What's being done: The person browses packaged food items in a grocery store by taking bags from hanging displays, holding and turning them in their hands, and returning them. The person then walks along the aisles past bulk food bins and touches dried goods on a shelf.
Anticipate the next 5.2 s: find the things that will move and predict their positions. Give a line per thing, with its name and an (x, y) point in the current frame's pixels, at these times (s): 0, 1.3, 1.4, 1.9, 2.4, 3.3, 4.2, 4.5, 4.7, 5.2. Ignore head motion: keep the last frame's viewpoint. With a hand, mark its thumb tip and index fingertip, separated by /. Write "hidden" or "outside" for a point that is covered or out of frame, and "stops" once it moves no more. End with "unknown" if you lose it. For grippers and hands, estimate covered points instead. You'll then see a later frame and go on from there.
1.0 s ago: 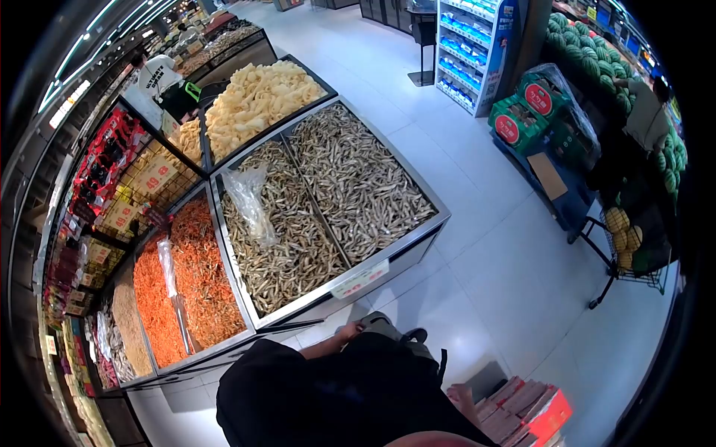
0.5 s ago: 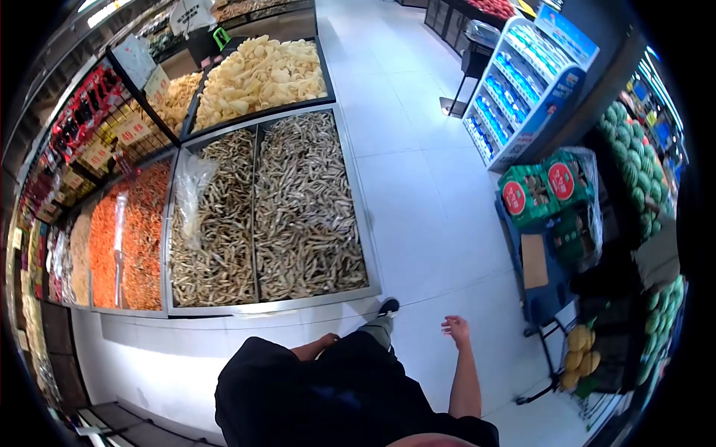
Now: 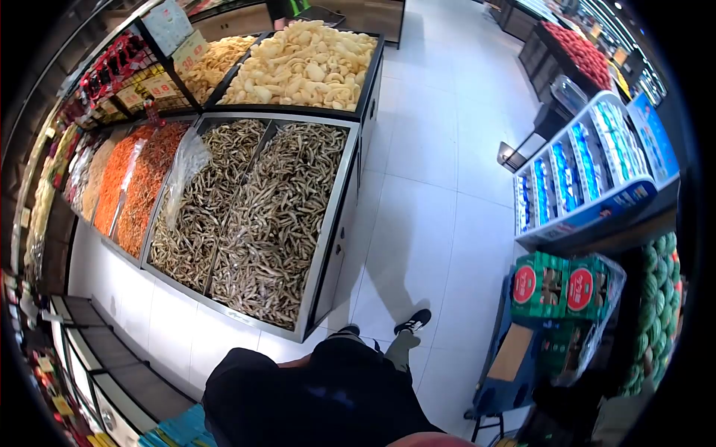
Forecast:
left hand: (318, 349)/(317, 348) (418, 116)/(420, 119) (419, 102)/(422, 104) (427, 119)/(427, 123) (407, 85)/(408, 89) (361, 46)/(364, 49) (236, 47)/(238, 49) (231, 46)/(232, 47) (238, 52)/(240, 55) (196, 63)/(199, 64)
right hand: (408, 402)/(407, 399) (494, 188)/(492, 193) (493, 169)/(491, 173) (467, 89)/(465, 92) (425, 46)/(425, 49) (321, 17)/(321, 19) (301, 25)/(301, 26) (262, 30)/(262, 31) (226, 27)/(226, 29) (212, 36)/(213, 37)

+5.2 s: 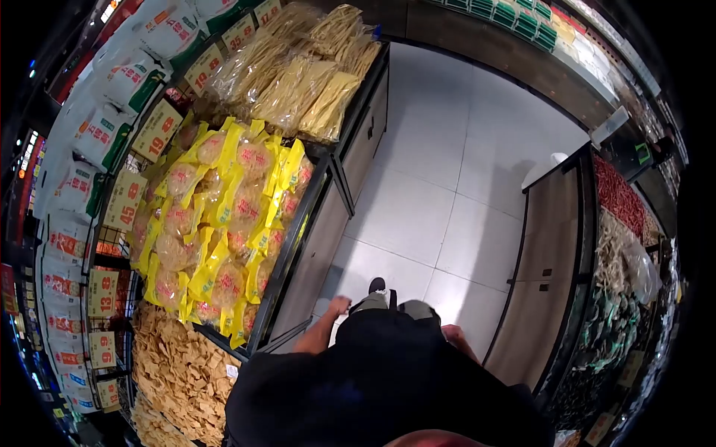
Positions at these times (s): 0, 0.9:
left hand: (350, 301)/(351, 306) (404, 194)/(399, 199)
right hand: (444, 331)/(438, 333) (477, 114)/(473, 116)

